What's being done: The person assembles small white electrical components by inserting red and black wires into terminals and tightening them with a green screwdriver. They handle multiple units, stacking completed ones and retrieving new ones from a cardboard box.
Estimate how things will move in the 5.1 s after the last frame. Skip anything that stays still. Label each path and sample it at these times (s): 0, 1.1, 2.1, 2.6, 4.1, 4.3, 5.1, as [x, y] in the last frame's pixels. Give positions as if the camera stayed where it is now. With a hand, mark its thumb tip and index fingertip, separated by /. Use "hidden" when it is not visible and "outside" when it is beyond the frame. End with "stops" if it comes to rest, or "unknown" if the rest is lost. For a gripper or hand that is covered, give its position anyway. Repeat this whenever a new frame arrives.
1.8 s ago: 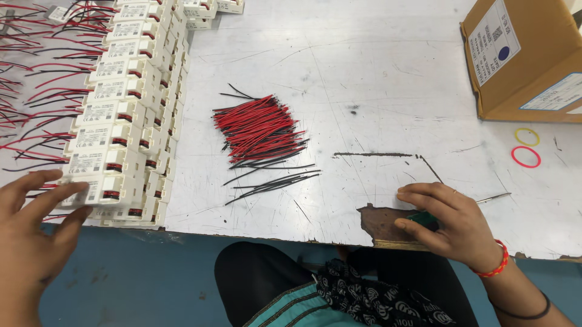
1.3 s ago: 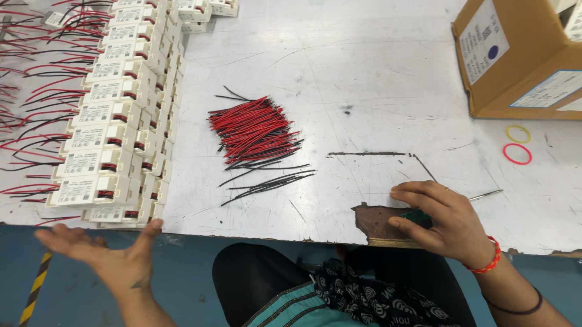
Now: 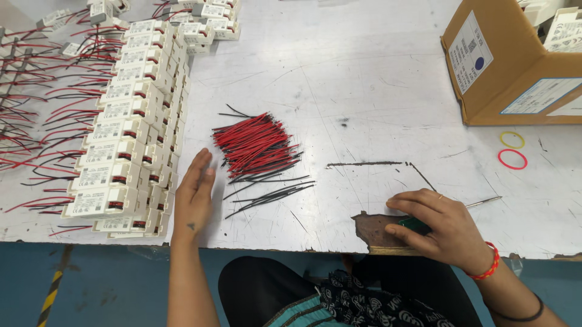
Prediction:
white driver unit with red and black wires: [100, 202] [100, 202] [100, 202] [100, 202] [107, 205] [103, 204] [70, 198]
long stack of wired white driver units: [135, 127] [135, 127] [135, 127] [135, 127] [132, 126] [127, 124] [94, 123]
green screwdriver: [422, 221] [406, 169] hidden hidden [427, 185] stops
bundle of red and black wires: [256, 148] [255, 141] [226, 133] [196, 143] stops
left hand: [211, 169]/[209, 152] [252, 115]/[244, 110] [258, 124]/[247, 120] [254, 122]/[246, 120] [194, 207]/[95, 242] [186, 205]/[92, 234] [163, 199]/[62, 226]
right hand: [389, 231]/[391, 205] [362, 170]/[364, 153] [221, 73]/[201, 62] [200, 63]/[193, 54] [185, 56]/[195, 55] [176, 59]/[182, 56] [158, 55]/[168, 51]

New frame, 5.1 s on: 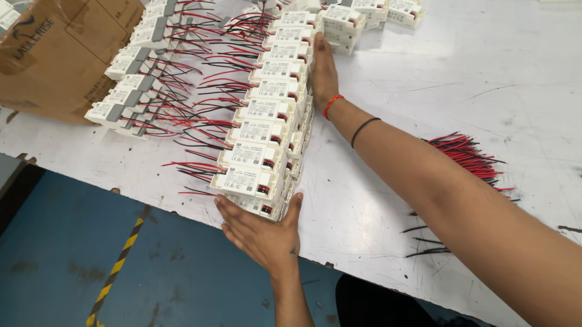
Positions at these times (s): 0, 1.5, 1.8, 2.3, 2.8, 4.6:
short stack of wired white driver units: [342, 27] [336, 39] [331, 37] [323, 36] hidden hidden
bundle of red and black wires: [464, 163] [464, 163] [464, 163] [464, 163] [464, 163] [541, 138]
left hand: [302, 196]/[217, 201] [301, 198]/[219, 200] [299, 200]/[218, 201] [297, 199]/[214, 202] [275, 208]/[196, 216] [468, 156]/[462, 122]
right hand: [324, 43]/[321, 39] [364, 8]/[357, 18] [356, 18]/[350, 37] [341, 14]/[337, 25] [528, 95]/[498, 100] outside

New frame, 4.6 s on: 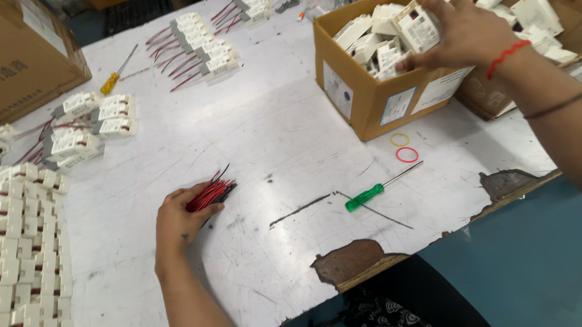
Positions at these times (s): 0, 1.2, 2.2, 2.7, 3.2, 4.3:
bundle of red and black wires: [209, 194] [173, 233] stops
left hand: [221, 207]/[205, 184] [264, 209]/[232, 170] [283, 236]/[263, 187] [289, 254]/[274, 186] stops
right hand: [408, 63]/[431, 2] [348, 138]/[360, 46] [369, 61]/[369, 26] [356, 67]/[340, 32] [356, 61]/[351, 33] [354, 49]/[345, 17]

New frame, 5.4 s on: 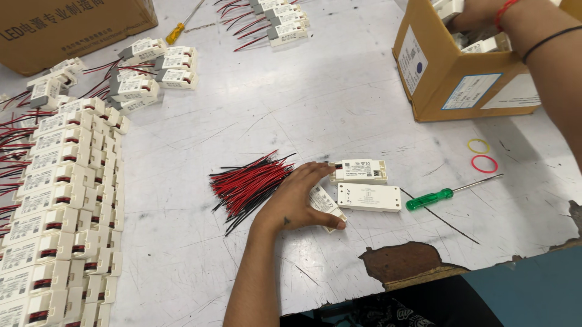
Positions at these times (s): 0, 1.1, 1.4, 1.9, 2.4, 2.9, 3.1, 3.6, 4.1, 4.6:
handful of white driver units: hidden [461, 13] [478, 8] [483, 15] [426, 68] [345, 144] [346, 136] stops
left hand: [341, 237]/[331, 169] [340, 234]/[330, 167] [339, 234]/[331, 167] [340, 231]/[330, 168] [340, 228]/[323, 160] [346, 225]/[309, 138] [346, 225]/[312, 139] [343, 222]/[311, 140] stops
right hand: [448, 30]/[463, 20] [476, 25]/[478, 10] [483, 19]/[494, 12] [493, 16]/[502, 13] unknown

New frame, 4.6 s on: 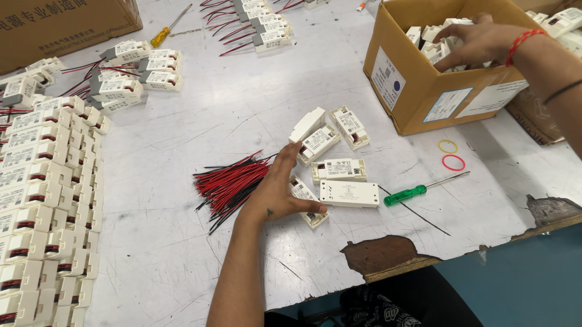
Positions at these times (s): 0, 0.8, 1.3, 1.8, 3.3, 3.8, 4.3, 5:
green screwdriver: [412, 193] [412, 193] [412, 193] [412, 193] [412, 193] [412, 193] [412, 193] [416, 236]
white driver unit: [306, 201] [305, 203] [308, 203] [308, 201] [305, 202] [308, 205] [308, 205] [297, 230]
handful of white driver units: hidden [453, 34] [439, 42] [443, 34] [351, 136] [354, 134] [363, 131] [370, 133]
left hand: [326, 217]/[294, 140] [325, 218]/[295, 142] [326, 218]/[295, 142] [324, 216]/[295, 141] [321, 215]/[291, 141] [311, 180]/[292, 140] [296, 208]/[268, 186] [296, 250]/[282, 223]
right hand: [437, 72]/[439, 40] [439, 65]/[448, 32] [437, 76]/[431, 42] [434, 74]/[439, 34] [350, 167]/[356, 123] [353, 156]/[364, 113] [369, 148]/[386, 117] [408, 244]/[399, 223]

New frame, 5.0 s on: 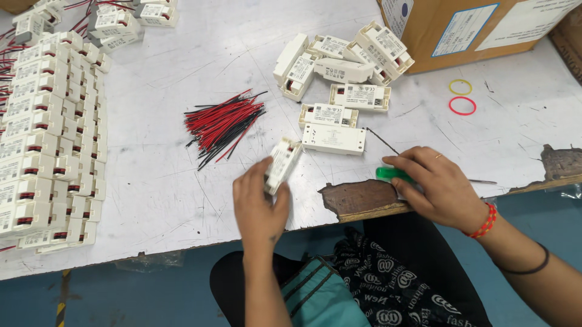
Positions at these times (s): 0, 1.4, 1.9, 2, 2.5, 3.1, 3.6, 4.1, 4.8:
green screwdriver: [402, 174] [405, 116] [401, 105] stops
white driver unit: [283, 165] [338, 185] [339, 184] [339, 185] [344, 191] [329, 166] [332, 156] stops
white driver unit: [334, 139] [334, 139] [352, 149] [362, 151] [398, 144] [371, 165] [353, 170] [345, 183] [345, 179]
white driver unit: [328, 115] [328, 115] [328, 115] [328, 115] [328, 115] [328, 115] [328, 115] [328, 116] [342, 123]
left hand: [283, 184]/[269, 158] [330, 204]/[310, 153] [336, 206]/[313, 155] [336, 208]/[317, 165] [338, 210]/[320, 183] [332, 198]/[309, 173] [350, 214]/[312, 143] [344, 203]/[323, 140] [348, 200]/[316, 138]
right hand: [394, 184]/[387, 162] [378, 142]/[375, 124] [376, 173]/[368, 151] [385, 176]/[382, 152] [416, 164]/[428, 157] [369, 215]/[372, 199] [377, 186]/[374, 160] [342, 130]/[337, 106] [336, 115]/[358, 103]

